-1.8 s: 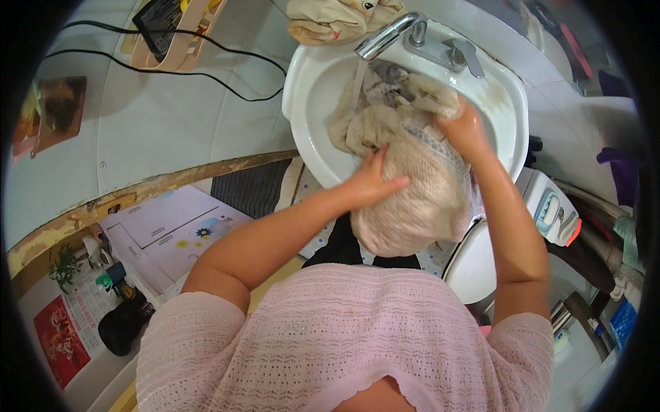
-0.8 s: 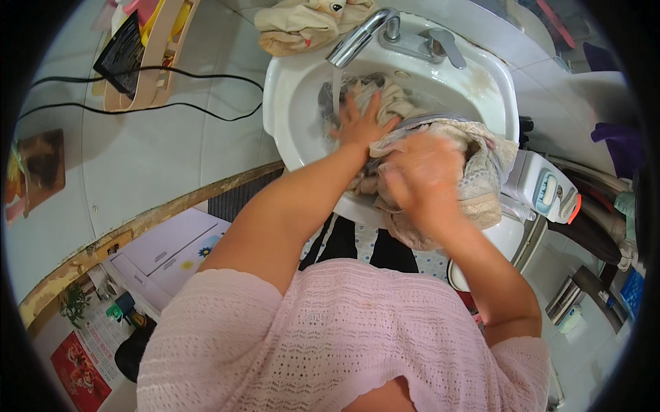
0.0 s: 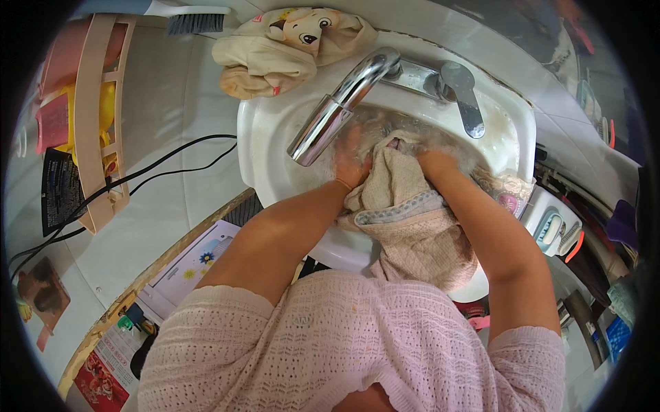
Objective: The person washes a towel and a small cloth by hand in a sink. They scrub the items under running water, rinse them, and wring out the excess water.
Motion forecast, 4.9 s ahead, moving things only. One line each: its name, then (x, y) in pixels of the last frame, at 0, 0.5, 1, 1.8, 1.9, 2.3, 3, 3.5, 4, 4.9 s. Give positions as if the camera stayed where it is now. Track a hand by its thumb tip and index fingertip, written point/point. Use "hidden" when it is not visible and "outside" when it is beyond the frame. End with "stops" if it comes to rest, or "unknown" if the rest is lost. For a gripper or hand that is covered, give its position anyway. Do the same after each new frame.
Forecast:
large beige quilted towel with blue-gray trim: (415, 211) (414, 199) (395, 217) (417, 202) (417, 200) (426, 224) (408, 188) (396, 196) (407, 196) (357, 227)
left hand: (370, 153)/(355, 123) (373, 138)/(356, 116) (313, 196)/(310, 178) (410, 130)/(404, 119) (421, 140)/(410, 131) (422, 201)/(424, 192) (371, 240)/(380, 230) (345, 177)/(323, 151) (355, 173)/(332, 164) (299, 204)/(318, 182)
right hand: (420, 152)/(420, 149) (439, 125)/(439, 130) (463, 146)/(468, 128) (481, 274)/(492, 260) (478, 277)/(474, 259) (461, 265)/(462, 245) (428, 213)/(426, 201) (396, 140)/(425, 123) (400, 146)/(409, 142) (338, 271)/(331, 259)

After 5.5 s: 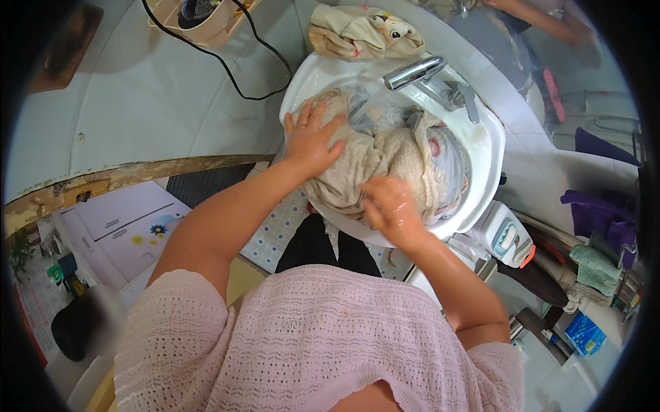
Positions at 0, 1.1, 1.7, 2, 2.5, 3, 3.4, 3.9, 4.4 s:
large beige quilted towel with blue-gray trim: (376, 160) (380, 177) (372, 191) (389, 174) (391, 167) (381, 185) (378, 190) (398, 165) (387, 166)
left hand: (337, 140)/(340, 113) (375, 133)/(369, 102) (370, 140)/(368, 130) (411, 144)/(414, 122) (408, 187)/(411, 162) (394, 154)/(380, 149) (395, 144)/(387, 139) (427, 145)/(425, 127) (391, 148)/(388, 117)
right hand: (376, 201)/(372, 186) (405, 168)/(420, 151) (403, 154)/(405, 145) (450, 165)/(451, 153) (408, 166)/(416, 141) (410, 159)/(411, 159) (396, 159)/(399, 157) (454, 180)/(454, 171) (398, 165)/(416, 136)

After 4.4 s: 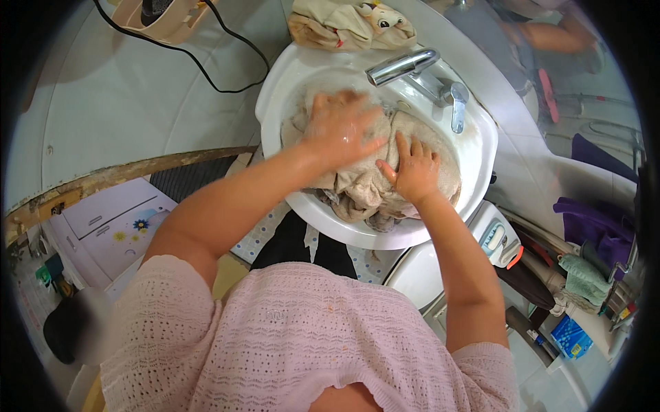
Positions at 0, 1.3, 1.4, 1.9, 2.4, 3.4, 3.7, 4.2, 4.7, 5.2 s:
large beige quilted towel with blue-gray trim: (369, 165) (379, 165) (371, 172) (364, 170) (357, 186) (371, 162) (362, 158) (364, 183) (365, 168) (373, 169)
left hand: (374, 147)/(372, 113) (383, 133)/(380, 120) (387, 178)/(390, 160) (358, 125)/(335, 90) (342, 129)/(331, 129) (362, 187)/(367, 157) (376, 128)/(376, 92) (361, 136)/(359, 128) (374, 103)/(367, 90) (390, 153)/(376, 130)
right hand: (381, 163)/(402, 134) (453, 159)/(447, 153) (452, 166)/(447, 157) (366, 153)/(372, 130) (364, 142)/(374, 144) (428, 168)/(432, 167) (380, 155)/(401, 128) (374, 153)/(383, 142) (393, 138)/(407, 133) (380, 212)/(390, 194)

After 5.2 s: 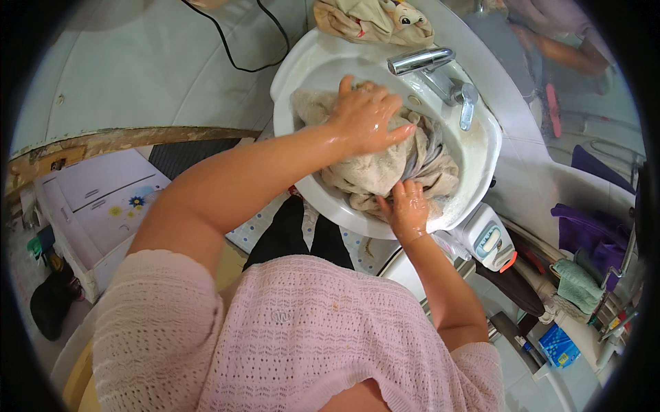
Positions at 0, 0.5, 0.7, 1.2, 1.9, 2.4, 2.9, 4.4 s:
large beige quilted towel with blue-gray trim: (379, 157) (374, 158) (373, 165) (372, 169) (379, 144) (375, 165) (363, 177) (372, 159)
left hand: (399, 141)/(386, 119) (385, 140)/(383, 102) (382, 129)/(368, 109) (377, 118)/(368, 114) (375, 178)/(375, 160) (377, 126)/(378, 103) (364, 133)/(362, 122) (375, 134)/(368, 116)
right hand: (383, 200)/(394, 184) (391, 143)/(408, 118) (391, 136)/(402, 132) (383, 133)/(386, 134) (427, 148)/(434, 137) (393, 138)/(399, 124) (385, 132)/(387, 126) (379, 147)/(393, 139)

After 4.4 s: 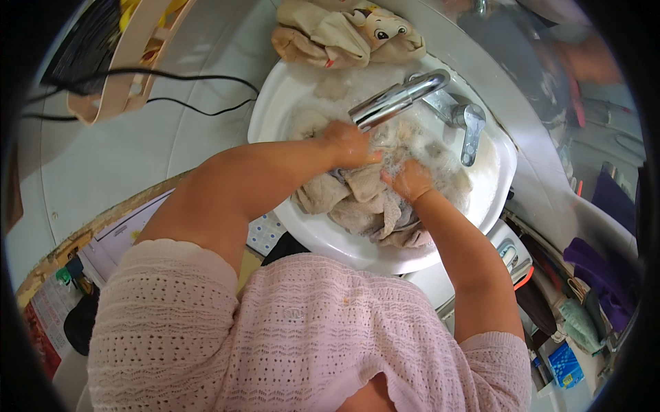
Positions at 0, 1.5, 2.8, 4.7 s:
large beige quilted towel with blue-gray trim: (373, 185) (376, 180) (380, 183) (497, 331)
left hand: (375, 160)/(368, 137) (364, 176)/(384, 132) (349, 168)/(353, 148) (511, 294)/(588, 221)
right hand: (380, 174)/(397, 160) (386, 173)/(416, 155) (387, 216)/(395, 199) unknown

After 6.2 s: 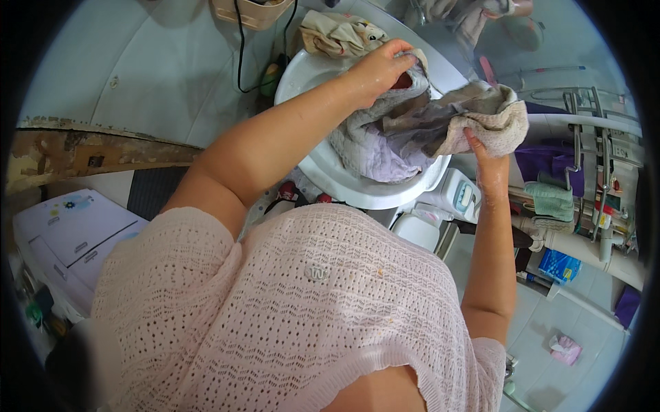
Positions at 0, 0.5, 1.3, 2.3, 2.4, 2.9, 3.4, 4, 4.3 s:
large beige quilted towel with blue-gray trim: (423, 129) (433, 126) (417, 152) (385, 140) (389, 145) (438, 161) (418, 177) (443, 145) (442, 168)
left hand: (411, 57)/(411, 51) (377, 119)/(370, 70) (383, 145)/(396, 125) (381, 156)/(392, 149) (382, 149)/(389, 142) (440, 106)/(442, 99) (425, 161)/(432, 145) (397, 77)/(396, 60) (426, 114)/(442, 103)
right hand: (472, 131)/(483, 115) (493, 155)/(500, 123) (472, 194)/(481, 165) (403, 186)/(410, 173) (438, 194)/(440, 184) (534, 208)/(540, 197) (466, 156)/(474, 151) (543, 177)/(546, 165) (531, 184)/(540, 163)

